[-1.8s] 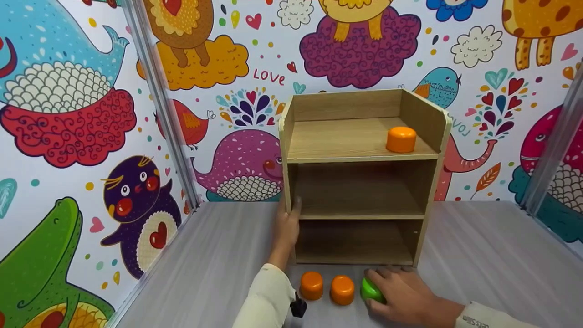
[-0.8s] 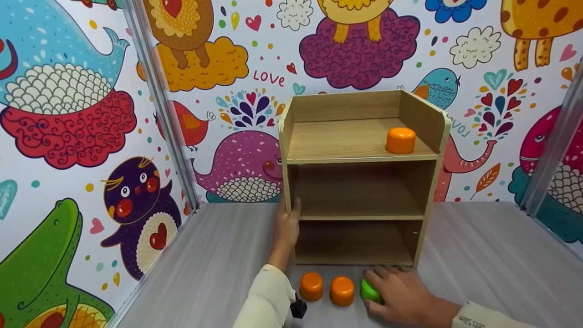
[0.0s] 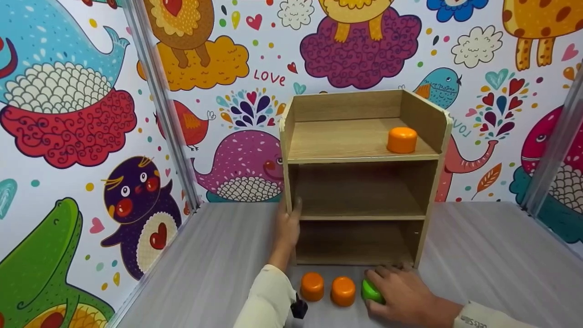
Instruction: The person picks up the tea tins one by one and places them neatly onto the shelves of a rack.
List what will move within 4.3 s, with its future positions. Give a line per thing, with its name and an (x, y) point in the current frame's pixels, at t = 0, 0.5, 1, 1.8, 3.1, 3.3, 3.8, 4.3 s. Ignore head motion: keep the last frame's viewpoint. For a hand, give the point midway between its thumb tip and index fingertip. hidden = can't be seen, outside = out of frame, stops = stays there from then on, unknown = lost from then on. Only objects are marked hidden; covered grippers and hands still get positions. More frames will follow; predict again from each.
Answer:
green tea tin: (373, 290) (373, 288) (372, 284) (373, 282) (375, 281) (376, 281) (376, 276) (376, 272)
right hand: (365, 295) (366, 293) (366, 289) (365, 287) (367, 288) (367, 287) (366, 281) (366, 276)

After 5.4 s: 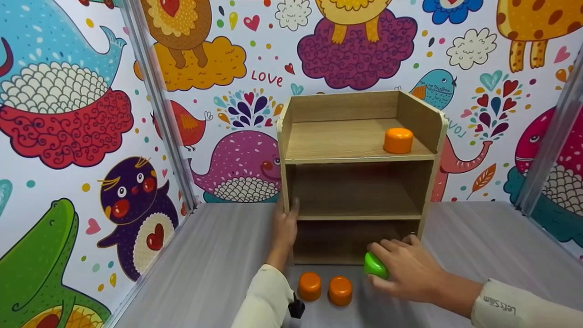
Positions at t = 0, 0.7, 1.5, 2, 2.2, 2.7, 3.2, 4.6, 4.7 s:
green tea tin: (377, 265) (381, 260) (383, 255) (382, 252) (383, 250) (384, 245) (386, 242) (387, 229) (386, 227)
right hand: (368, 268) (372, 264) (373, 259) (372, 256) (373, 254) (373, 249) (374, 246) (374, 233) (374, 231)

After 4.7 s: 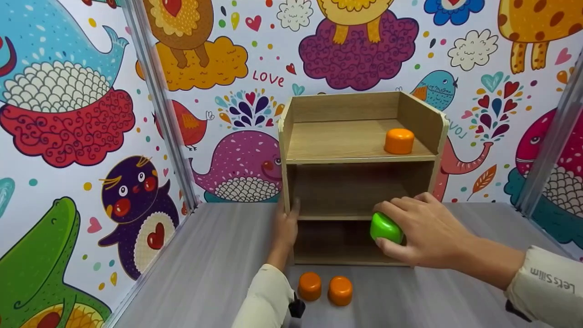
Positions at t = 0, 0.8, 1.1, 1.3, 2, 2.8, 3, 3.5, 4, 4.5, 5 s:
green tea tin: (386, 228) (384, 215) (383, 209) (384, 206) (384, 192) (384, 176) (384, 172) (385, 161) (383, 153) (379, 142) (377, 135)
right hand: (374, 231) (372, 217) (372, 212) (373, 208) (373, 194) (373, 176) (374, 173) (374, 163) (372, 154) (369, 143) (370, 137)

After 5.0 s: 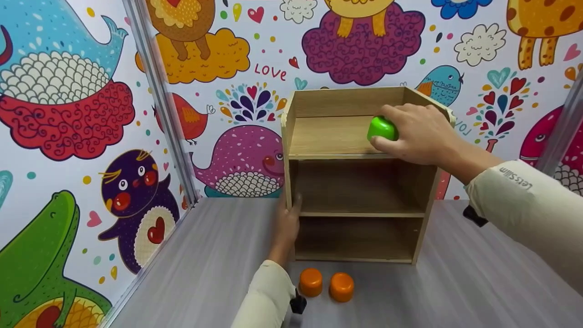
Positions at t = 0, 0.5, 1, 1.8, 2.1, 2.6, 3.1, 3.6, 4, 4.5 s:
green tea tin: (383, 131) (378, 128) (378, 130) (374, 134) (373, 134) (372, 137) stops
right hand: (375, 133) (371, 131) (372, 131) (366, 135) (365, 136) (364, 138) (363, 139) (364, 138) (368, 132) (380, 122)

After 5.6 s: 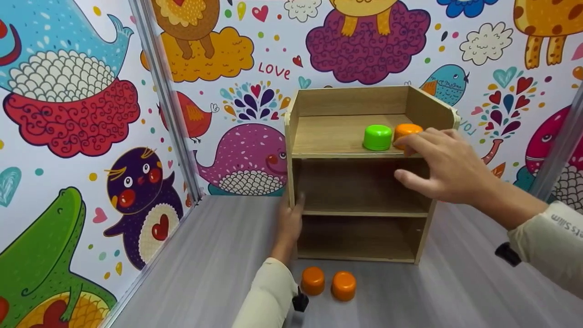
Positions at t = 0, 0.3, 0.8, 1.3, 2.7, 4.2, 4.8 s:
right hand: (395, 163) (389, 182) (376, 214) (359, 242) (338, 283) (336, 291) (334, 289)

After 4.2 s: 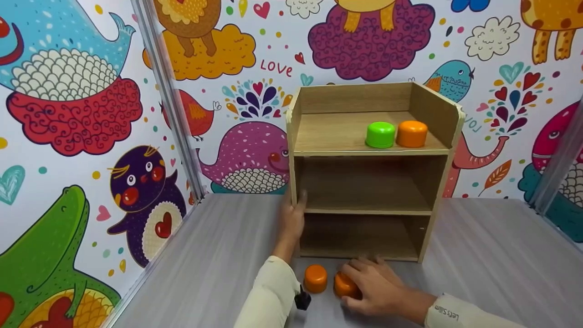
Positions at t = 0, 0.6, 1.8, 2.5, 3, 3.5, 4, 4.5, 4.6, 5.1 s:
orange tea tin: (346, 285) (346, 285) (351, 285) (352, 282) (353, 275) (355, 267) (355, 260) (356, 252) (356, 251) (357, 240)
right hand: (338, 289) (337, 288) (341, 289) (343, 286) (344, 280) (346, 272) (346, 265) (347, 256) (346, 254) (347, 243)

